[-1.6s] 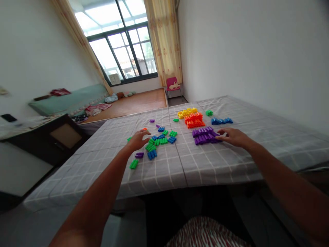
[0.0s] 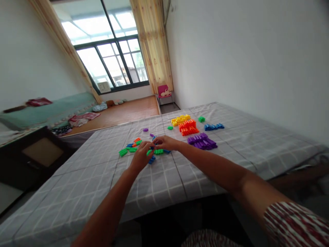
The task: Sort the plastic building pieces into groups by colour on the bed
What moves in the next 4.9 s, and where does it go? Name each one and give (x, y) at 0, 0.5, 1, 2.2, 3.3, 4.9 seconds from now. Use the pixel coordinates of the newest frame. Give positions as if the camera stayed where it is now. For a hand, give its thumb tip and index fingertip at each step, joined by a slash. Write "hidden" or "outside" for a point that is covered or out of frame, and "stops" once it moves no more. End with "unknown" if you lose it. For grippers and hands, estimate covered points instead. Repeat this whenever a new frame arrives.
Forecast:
blue building piece: (153, 145) (215, 120) (214, 126) hidden hidden hidden
blue building piece: (167, 151) (167, 151) (167, 151) (168, 151) (221, 124) (219, 125)
blue building piece: hidden hidden hidden (151, 146) (203, 128) (211, 128)
left hand: (153, 151)/(155, 148) (164, 151)/(169, 149) (162, 152)/(167, 151) (150, 151)/(152, 142) (202, 131)/(202, 126) (209, 135)/(208, 126)
right hand: (155, 148)/(152, 145) (215, 123)/(212, 118) (216, 125)/(212, 119) (170, 156)/(165, 149) (221, 126)/(221, 123) (220, 132)/(215, 123)

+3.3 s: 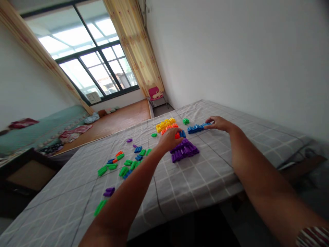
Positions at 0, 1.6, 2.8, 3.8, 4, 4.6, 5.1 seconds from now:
blue building piece: (182, 134) (195, 131) hidden hidden hidden hidden hidden
blue building piece: (127, 174) (127, 174) (127, 174) (156, 144) (197, 120) (206, 128) hidden
blue building piece: (111, 161) (111, 161) (111, 161) (112, 155) (113, 154) (186, 130) (196, 130)
left hand: (182, 139)/(182, 132) (194, 139)/(192, 129) (107, 211)/(114, 182) (116, 164)/(117, 160) (116, 156)/(114, 152) (186, 134)/(187, 128) (197, 135)/(197, 131)
right hand: (204, 128)/(205, 124) (206, 134)/(201, 124) (148, 165)/(144, 160) (156, 145)/(160, 141) (196, 120)/(201, 119) (208, 127)/(213, 130) (208, 128)/(210, 131)

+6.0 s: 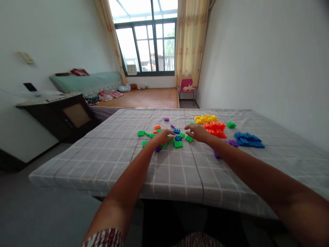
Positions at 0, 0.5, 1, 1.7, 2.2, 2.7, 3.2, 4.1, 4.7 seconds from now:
blue building piece: (177, 131) (181, 126) (254, 124) (267, 143) (265, 141) hidden hidden hidden hidden
blue building piece: (178, 138) (178, 138) (186, 128) (259, 139) (252, 137) hidden hidden hidden hidden
green building piece: hidden (160, 130) (160, 130) (160, 130) (160, 130) (160, 130) (160, 130) (158, 131) (169, 130)
green building piece: (141, 133) (141, 133) (141, 133) (141, 133) (141, 133) (141, 133) (143, 132) (150, 135) (151, 133)
left hand: (173, 138)/(174, 136) (177, 139)/(176, 136) (187, 131)/(187, 128) (255, 142)/(253, 136) (252, 139)/(250, 135) (167, 125)/(167, 124) (146, 133)/(145, 131) (156, 135)/(157, 133) (157, 141)/(161, 137)
right hand: (186, 134)/(186, 130) (181, 129)/(180, 125) (252, 129)/(251, 123) (269, 147)/(263, 140) (268, 145)/(264, 139) (287, 139)/(280, 132) (183, 129)/(179, 127) (160, 134)/(158, 130) (164, 137)/(162, 137)

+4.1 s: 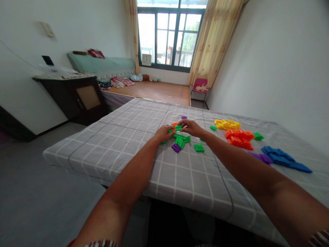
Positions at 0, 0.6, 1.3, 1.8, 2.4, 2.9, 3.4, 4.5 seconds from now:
green building piece: (178, 128) (191, 129) (208, 130) (280, 136) (275, 138) (275, 138) (275, 138) hidden
green building piece: (170, 130) (172, 129) (174, 126) (175, 126) hidden hidden hidden hidden
green building piece: (211, 141) (211, 141) (211, 141) (211, 141) (211, 141) (211, 142) (217, 145) (259, 136)
green building piece: (204, 136) (204, 136) (204, 136) (204, 136) (204, 136) (204, 136) (201, 137) (257, 127)
left hand: (175, 132)/(175, 130) (175, 138)/(180, 134) (172, 130)/(175, 123) (177, 130)/(174, 125) (178, 134)/(175, 131) (198, 141)/(201, 138) (201, 139)/(205, 136) (255, 129)/(258, 125)
right hand: (180, 131)/(178, 126) (183, 135)/(180, 134) (207, 132)/(205, 129) (275, 137)/(279, 138) (268, 132)/(270, 135) (218, 145)/(210, 142) (223, 150)/(217, 142) (268, 136)/(263, 135)

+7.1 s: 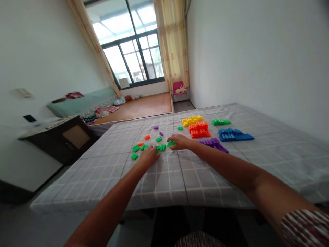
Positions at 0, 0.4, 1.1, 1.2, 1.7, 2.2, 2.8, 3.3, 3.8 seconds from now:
green building piece: (171, 144) (225, 115) (225, 120) (225, 121) (225, 120) hidden hidden hidden hidden
green building piece: (157, 150) (153, 149) (211, 119) (215, 118) (217, 118) hidden hidden hidden hidden
green building piece: (163, 148) (163, 148) (163, 148) (163, 148) (163, 148) (163, 148) (168, 148) (171, 148) (227, 114)
green building piece: hidden (158, 146) (158, 146) (158, 146) (158, 146) (158, 146) (162, 146) (160, 144) (180, 126)
left hand: (159, 154)/(157, 151) (152, 152)/(155, 147) (209, 121)/(210, 116) (214, 120)/(215, 116) (216, 121)/(218, 116) (147, 140)/(149, 137) (155, 150)/(161, 146) (157, 148)/(163, 144) (178, 129)/(180, 125)
right hand: (172, 146)/(168, 141) (222, 116)/(224, 114) (229, 117)/(228, 120) (229, 117)/(227, 120) (229, 117)/(226, 119) (207, 116)/(204, 116) (170, 151)/(166, 148) (177, 148)/(171, 147) (227, 116)/(226, 113)

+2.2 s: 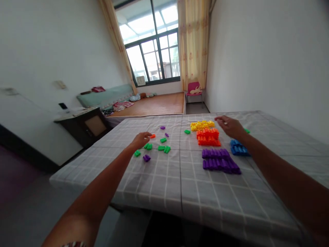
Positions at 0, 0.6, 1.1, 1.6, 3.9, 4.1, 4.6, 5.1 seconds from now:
green building piece: (167, 150) (172, 151) (175, 151) (246, 123) hidden hidden hidden hidden
green building piece: (161, 148) (165, 148) (163, 146) (187, 130) hidden hidden hidden hidden
left hand: (151, 139)/(154, 137) (158, 151)/(165, 148) (161, 149)/(167, 146) (184, 133)/(186, 129) (153, 137)/(152, 136) (133, 155)/(133, 150) (140, 155)/(145, 148) (148, 152)/(153, 148)
right hand: (218, 123)/(215, 122) (173, 154)/(169, 150) (181, 153)/(174, 151) (245, 126)/(243, 122) unknown

